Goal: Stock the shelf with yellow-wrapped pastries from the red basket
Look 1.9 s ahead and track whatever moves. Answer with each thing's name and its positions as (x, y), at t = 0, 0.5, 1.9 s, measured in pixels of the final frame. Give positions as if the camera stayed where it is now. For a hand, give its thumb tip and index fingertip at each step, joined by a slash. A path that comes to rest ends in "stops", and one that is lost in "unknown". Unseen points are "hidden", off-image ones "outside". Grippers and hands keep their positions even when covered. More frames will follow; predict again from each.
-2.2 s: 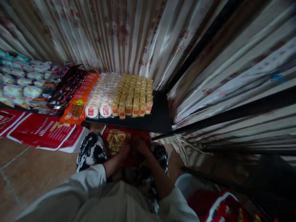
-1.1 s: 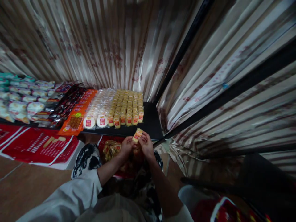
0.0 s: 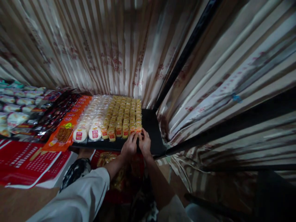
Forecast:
left hand: (134, 143)/(138, 134) (134, 148)/(139, 140) (137, 143)/(140, 135)

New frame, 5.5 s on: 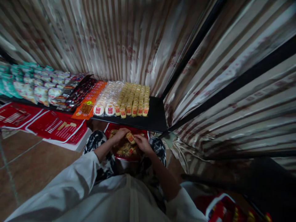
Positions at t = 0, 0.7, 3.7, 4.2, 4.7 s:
yellow-wrapped pastry: (130, 138) (155, 105) (151, 91) stops
left hand: (128, 132)/(130, 133) (154, 103)/(154, 97) unknown
right hand: (134, 139)/(131, 136) (156, 109)/(156, 107) (135, 137)/(132, 135) unknown

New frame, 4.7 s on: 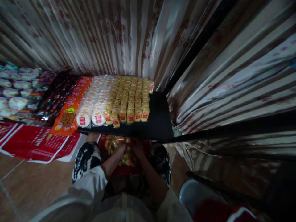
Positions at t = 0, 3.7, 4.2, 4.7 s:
left hand: (130, 144)/(129, 141) (128, 155)/(129, 153) unknown
right hand: (132, 142)/(131, 140) (132, 152)/(130, 148) (127, 154)/(125, 151) unknown

